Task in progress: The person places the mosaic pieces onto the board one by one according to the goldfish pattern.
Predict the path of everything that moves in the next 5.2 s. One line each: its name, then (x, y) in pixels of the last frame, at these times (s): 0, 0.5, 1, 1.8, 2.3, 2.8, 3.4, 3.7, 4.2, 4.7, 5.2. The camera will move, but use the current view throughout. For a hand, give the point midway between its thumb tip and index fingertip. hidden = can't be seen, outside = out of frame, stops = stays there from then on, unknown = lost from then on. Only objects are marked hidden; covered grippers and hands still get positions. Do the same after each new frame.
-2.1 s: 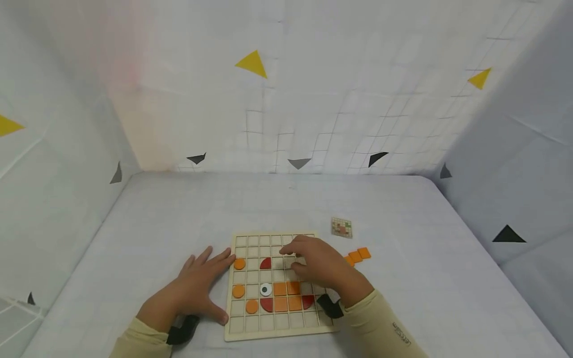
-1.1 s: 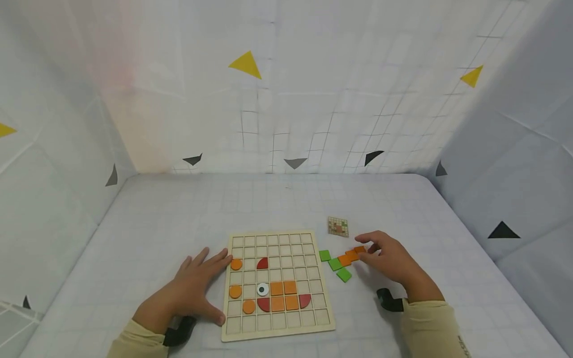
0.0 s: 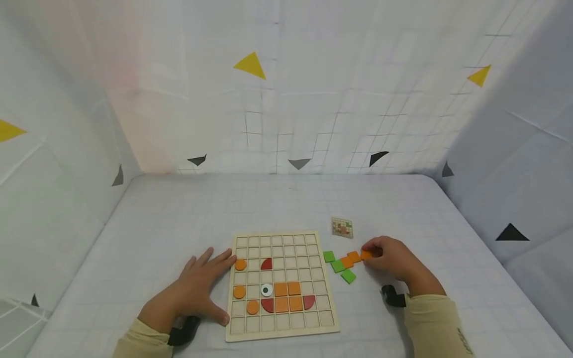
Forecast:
orange square tile: (366, 255) (362, 251) (329, 256) (275, 273) (268, 275) stops
right hand: (369, 257) (365, 253) (334, 257) (276, 278) (270, 279) (267, 280) (310, 259) (346, 257) (357, 257) (354, 258) (356, 253)

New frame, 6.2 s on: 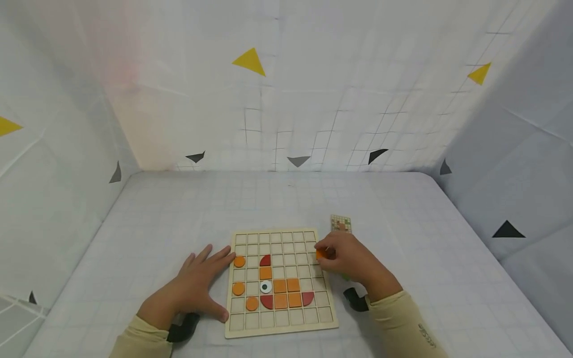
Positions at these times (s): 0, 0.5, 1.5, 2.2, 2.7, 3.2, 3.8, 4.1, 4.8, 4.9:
orange square tile: (321, 255) (290, 263) (277, 272) stops
orange square tile: (345, 259) (345, 259) (345, 259) (345, 259) (345, 259) (345, 259) (346, 259) (333, 257) (294, 269) (293, 270)
right hand: (323, 256) (291, 268) (279, 274) (316, 251) (352, 254) (348, 259) (347, 260) (333, 260) (296, 272) (296, 273)

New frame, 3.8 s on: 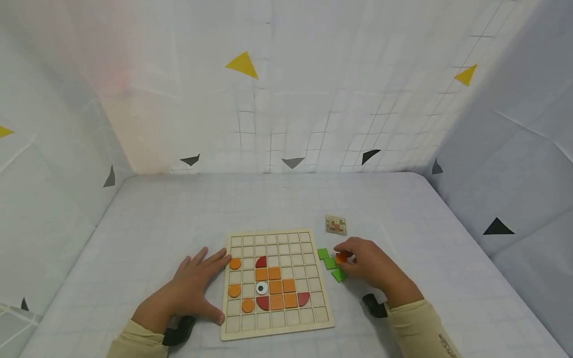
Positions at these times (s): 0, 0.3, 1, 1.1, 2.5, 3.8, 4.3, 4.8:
orange square tile: (341, 258) (328, 256) (290, 269) (289, 270) stops
green square tile: (338, 274) (338, 274) hidden hidden hidden (339, 272) (338, 265) (317, 257)
right hand: (342, 259) (328, 260) (292, 272) (291, 272) (321, 257) (342, 273) (342, 266) (320, 259)

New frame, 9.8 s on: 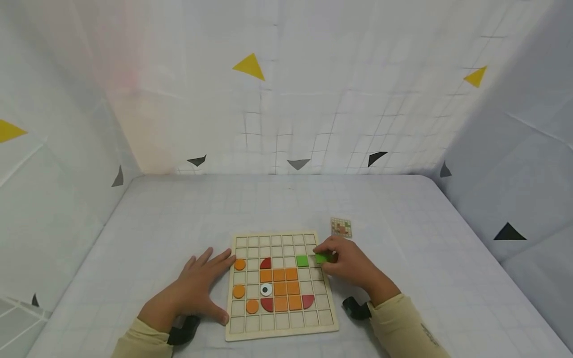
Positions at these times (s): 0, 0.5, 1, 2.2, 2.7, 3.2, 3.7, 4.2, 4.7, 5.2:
green square tile: (328, 255) (328, 255) (328, 255) (328, 255) (328, 256) (328, 253) (311, 252) (304, 248) stops
right hand: (324, 260) (317, 260) (317, 261) (334, 253) (332, 254) (332, 253) (316, 252) (308, 249) stops

